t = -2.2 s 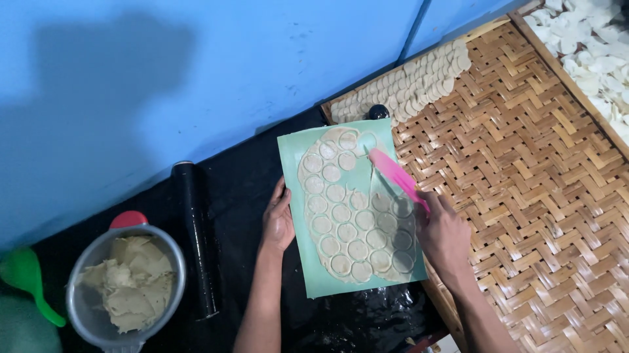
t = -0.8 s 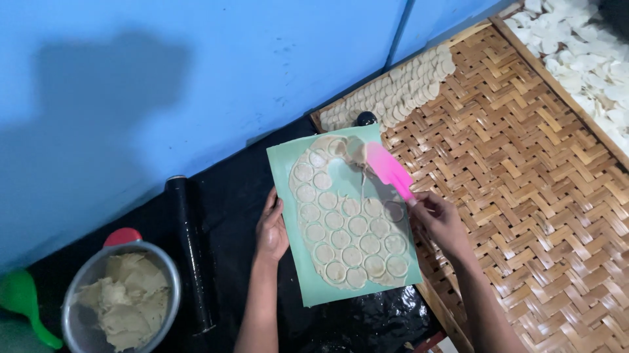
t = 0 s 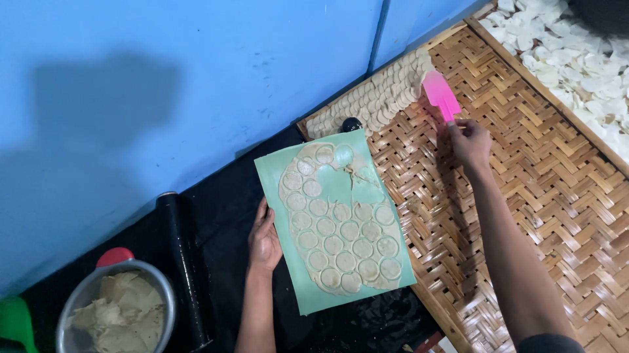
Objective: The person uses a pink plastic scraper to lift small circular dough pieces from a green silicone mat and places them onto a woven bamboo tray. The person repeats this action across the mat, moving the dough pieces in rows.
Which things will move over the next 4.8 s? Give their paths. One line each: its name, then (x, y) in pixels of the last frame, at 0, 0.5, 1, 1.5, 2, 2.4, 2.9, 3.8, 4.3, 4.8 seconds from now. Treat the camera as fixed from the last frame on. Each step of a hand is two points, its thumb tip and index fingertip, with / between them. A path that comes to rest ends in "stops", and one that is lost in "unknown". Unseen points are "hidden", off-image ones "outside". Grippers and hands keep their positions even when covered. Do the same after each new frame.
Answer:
pink plastic scraper: (442, 98) (455, 106) (356, 190) (342, 191) (347, 192) (348, 194) (345, 195) (447, 97) (451, 99) (441, 133)
small dough circle: (312, 188) (312, 188) (312, 188) (312, 188) (312, 188) (312, 188) (315, 184) (429, 78) hidden hidden
right hand: (451, 123)/(454, 125) (464, 135)/(468, 128) (380, 217)/(381, 204) (368, 216)/(365, 203) (377, 215)/(372, 203) (372, 214)/(371, 203) (374, 219)/(372, 210) (457, 123)/(462, 122) (461, 123)/(467, 115) (457, 165)/(459, 154)

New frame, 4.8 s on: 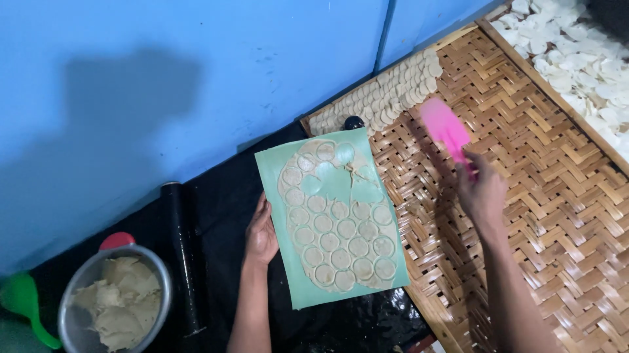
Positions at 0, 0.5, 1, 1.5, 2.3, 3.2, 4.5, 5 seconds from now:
pink plastic scraper: (447, 131) (374, 171) (365, 171) (381, 168) (373, 161) (363, 158) (464, 80) (471, 91)
green silicone mat with cut dough: (331, 218) (334, 205) (337, 209) stops
small dough circle: (325, 152) (325, 152) (325, 152) (325, 152) (325, 152) (331, 146) (445, 59) hidden
left hand: (268, 204)/(273, 186) (270, 191)/(275, 170) (272, 193)/(279, 174) stops
right hand: (462, 165)/(465, 154) (393, 202)/(396, 187) (388, 199)/(390, 184) (398, 199)/(401, 184) (393, 193)/(395, 179) (387, 183)/(387, 173) (471, 107)/(473, 107) (481, 118)/(486, 109)

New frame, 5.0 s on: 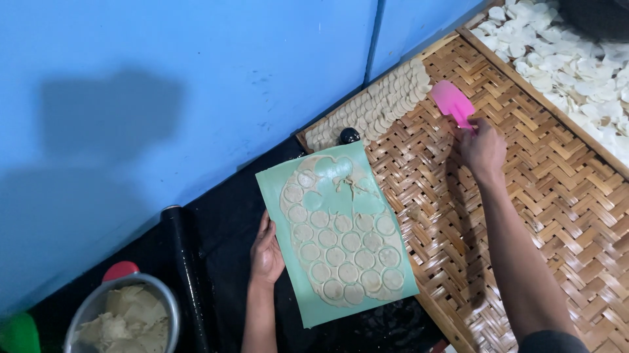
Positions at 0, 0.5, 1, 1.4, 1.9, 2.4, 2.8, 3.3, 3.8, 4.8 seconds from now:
pink plastic scraper: (455, 105) (369, 115) (342, 100) (357, 76) (359, 182) (307, 224) (299, 228) (305, 227) (312, 218) (312, 216)
green silicone mat with cut dough: (336, 233) (327, 259) (322, 285) (319, 283) (304, 259) stops
small black round dough cutter: (349, 136) (349, 136) (349, 134) (363, 112) (350, 121) stops
left hand: (272, 223)/(275, 203) (259, 256)/(261, 236) (250, 284)/(253, 265) (250, 278)/(256, 261) (235, 255)/(243, 238) (233, 263)/(239, 242) stops
right hand: (467, 130)/(471, 121) (372, 154)/(386, 140) (344, 143)/(363, 125) (360, 121)/(378, 101) (382, 210)/(385, 200) (342, 258)/(333, 233) (344, 268)/(323, 236) (341, 260)/(330, 240) (342, 253)/(332, 231) (346, 256)/(336, 231)

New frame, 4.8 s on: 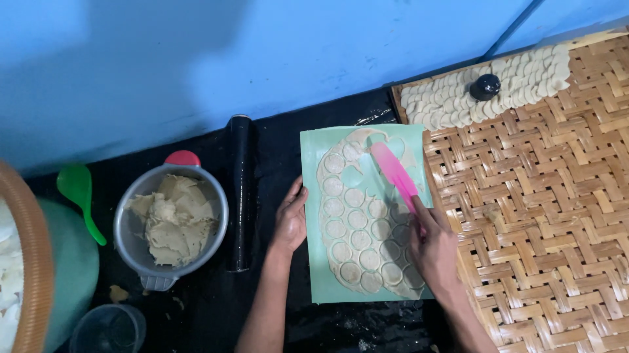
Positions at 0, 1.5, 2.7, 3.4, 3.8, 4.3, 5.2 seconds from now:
pink plastic scraper: (395, 174) (408, 170) (379, 180) (388, 174) (387, 172) (408, 174) (607, 91)
small dough circle: (352, 151) (352, 151) (352, 151) (352, 151) (352, 151) (378, 151) (595, 62)
right hand: (415, 225)/(415, 198) (421, 214)/(424, 191) (413, 216)/(409, 198) (409, 207)/(412, 190) (404, 205)/(410, 194) (424, 213)/(421, 209) (599, 120)/(599, 126)

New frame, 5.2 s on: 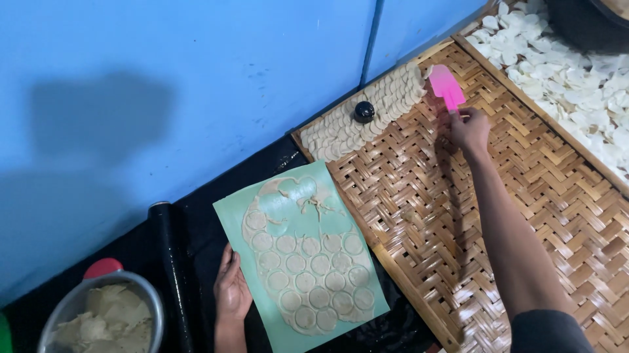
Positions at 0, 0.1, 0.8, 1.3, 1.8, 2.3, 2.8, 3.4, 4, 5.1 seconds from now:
pink plastic scraper: (447, 89) (443, 87) (453, 90) (323, 223) (327, 208) (311, 206) (311, 202) (308, 203) (302, 200) (314, 218)
right hand: (452, 112)/(456, 115) (449, 109)/(452, 111) (455, 126)/(464, 110) (354, 247)/(352, 230) (351, 236)/(352, 221) (337, 231)/(338, 219) (339, 226)/(337, 213) (337, 222)/(336, 212) (336, 218)/(330, 205) (347, 239)/(344, 234)

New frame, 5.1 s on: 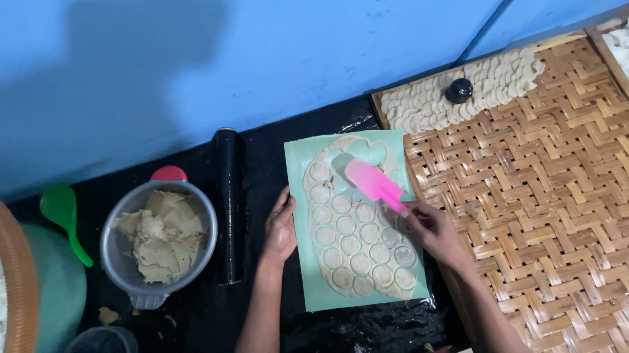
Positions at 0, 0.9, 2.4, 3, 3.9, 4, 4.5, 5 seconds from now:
pink plastic scraper: (376, 186) (412, 189) outside outside outside outside (406, 186) (386, 204)
clump of dough scraps: hidden (382, 175) (613, 84) (600, 98) stops
left hand: (291, 199)/(298, 183) (293, 200)/(298, 185) (290, 201)/(295, 184) (292, 202)/(297, 185) (292, 201)/(298, 184) (292, 200)/(298, 185) (294, 194)/(298, 179) (296, 187)/(301, 173)
right hand: (406, 216)/(402, 211) (435, 217)/(435, 210) outside outside outside outside (439, 220)/(437, 202) (409, 237)/(411, 220)

